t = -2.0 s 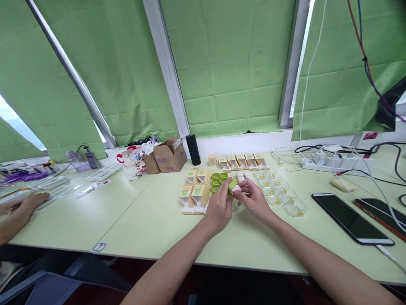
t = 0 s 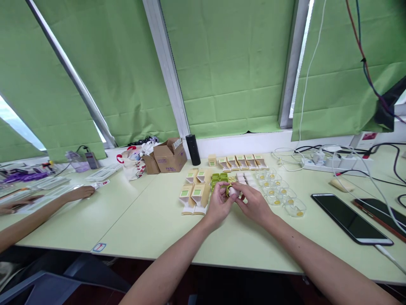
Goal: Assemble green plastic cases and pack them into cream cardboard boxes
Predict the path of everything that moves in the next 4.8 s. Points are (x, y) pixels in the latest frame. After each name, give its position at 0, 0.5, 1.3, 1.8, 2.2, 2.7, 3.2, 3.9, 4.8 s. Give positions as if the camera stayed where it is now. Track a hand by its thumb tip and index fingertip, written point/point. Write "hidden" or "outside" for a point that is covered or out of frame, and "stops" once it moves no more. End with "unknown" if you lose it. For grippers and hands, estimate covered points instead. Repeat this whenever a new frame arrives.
green plastic lid: (228, 189) (228, 189) (228, 184) (233, 187) (233, 187) (234, 189) (229, 183) (223, 182) (220, 180)
white plastic insert: (232, 192) (232, 192) (234, 186) (235, 182) (235, 181) hidden hidden (225, 182) (223, 181)
clear plastic case base: (295, 208) (295, 208) (295, 208) (295, 208) (295, 208) (295, 208) (295, 208) (295, 208) (258, 180)
left hand: (236, 194)/(229, 186) (236, 193)/(229, 187) (231, 190)/(228, 181) (228, 191)/(227, 180) (226, 194)/(236, 184) (228, 194)/(234, 182) (229, 188)/(227, 181) (219, 181)/(224, 188) (217, 180)/(222, 186)
right hand: (235, 196)/(230, 187) (235, 195)/(230, 187) (236, 192)/(235, 181) (237, 186)/(238, 179) (238, 184)/(237, 181) (240, 183)/(237, 186) (241, 184)/(240, 188) (310, 208)/(303, 201) (259, 181)/(261, 175)

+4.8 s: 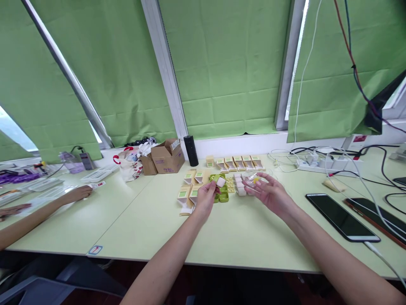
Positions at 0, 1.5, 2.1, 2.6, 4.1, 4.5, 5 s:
green plastic lid: (218, 181) (219, 174) (223, 179) (226, 180) (229, 183) (230, 183) (232, 184)
white plastic insert: (221, 182) (223, 176) (227, 182) (230, 184) hidden hidden hidden
clear plastic case base: (255, 180) (235, 185) (235, 186) stops
left hand: (215, 181)/(219, 187) (220, 174)/(219, 174) (223, 179)/(223, 179) (225, 180)/(224, 179) (228, 185)/(228, 181) (229, 183)/(227, 179) (234, 188)/(229, 180)
right hand: (255, 182)/(258, 176) (237, 183)/(238, 181) (243, 180)/(240, 181) (236, 186)/(237, 184) (233, 192)/(234, 181) (234, 191)/(236, 180) (235, 188)/(235, 179)

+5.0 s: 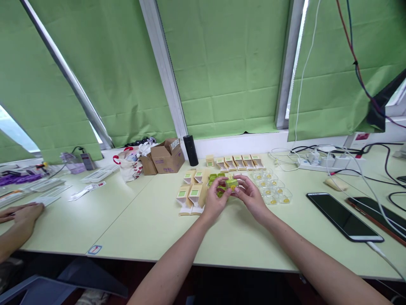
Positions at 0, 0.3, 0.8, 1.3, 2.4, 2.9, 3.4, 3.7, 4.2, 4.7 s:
green plastic lid: (232, 183) (233, 183) (237, 181) (235, 181) (236, 198) (237, 201) stops
clear plastic case base: (232, 187) (233, 187) (237, 184) (235, 186) (236, 205) (237, 208) stops
left hand: (233, 188)/(229, 180) (233, 188)/(229, 180) (229, 187)/(227, 180) (231, 186)/(227, 178) (240, 209)/(239, 195) (241, 212)/(241, 199) (242, 211)/(240, 195) (227, 185)/(229, 180) (230, 173)/(228, 174) (233, 168)/(226, 171)
right hand: (234, 188)/(235, 179) (236, 187)/(235, 179) (242, 183)/(238, 176) (241, 185)/(240, 175) (248, 178)/(250, 175) (247, 180)/(248, 176) (248, 178)/(249, 174) (247, 173)/(246, 169) (244, 183)/(239, 181) (246, 183)/(240, 180)

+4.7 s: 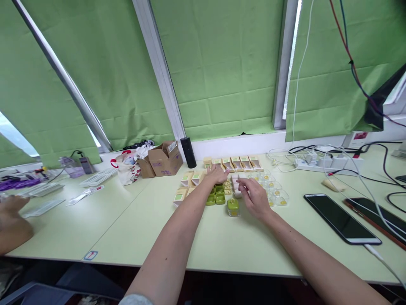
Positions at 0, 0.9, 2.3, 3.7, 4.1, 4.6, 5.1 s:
cream cardboard box: (216, 163) (222, 158) (222, 190) (211, 175) (218, 184) (223, 182) (223, 183)
left hand: (230, 170)/(224, 173) (220, 198)/(219, 178) (222, 192)/(220, 182) (211, 183)/(206, 174) (215, 184)/(211, 181) (218, 188)/(216, 180) (226, 194)/(222, 182)
right hand: (241, 186)/(236, 183) (237, 179)/(235, 176) (239, 187)/(236, 175) (239, 189)/(234, 177) (238, 192)/(229, 180) (238, 190)/(231, 180) (235, 193)/(231, 180)

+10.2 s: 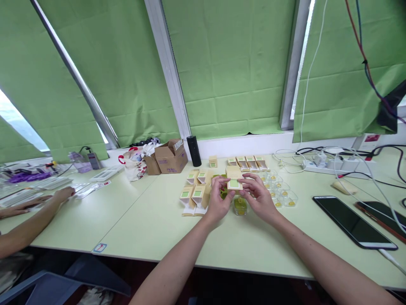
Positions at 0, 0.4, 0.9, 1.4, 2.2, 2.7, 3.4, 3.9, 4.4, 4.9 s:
green plastic lid: (240, 204) (240, 204) (240, 204) (240, 204) (245, 199) (246, 198) (246, 198) (246, 199) (250, 177) (237, 188)
clear plastic case base: (241, 211) (241, 211) (241, 211) (241, 211) (245, 207) (246, 206) (246, 206) (246, 207) (244, 182) (232, 192)
cream cardboard box: (234, 179) (232, 175) (226, 180) (224, 181) (234, 204) (234, 207) (234, 207) (234, 208) stops
left hand: (235, 190)/(230, 180) (234, 190)/(228, 178) (230, 186)/(222, 175) (226, 183)/(221, 176) (232, 211)/(228, 194) (229, 207)/(229, 202) (225, 200)/(224, 185) (223, 206)/(223, 185) stops
right hand: (241, 190)/(238, 182) (238, 194)/(234, 183) (243, 192)/(238, 176) (244, 190)/(241, 187) (246, 204)/(246, 200) (245, 204)/(245, 199) (245, 204)/(246, 200) (248, 206)/(246, 200) (250, 183)/(248, 173) (241, 194)/(236, 182)

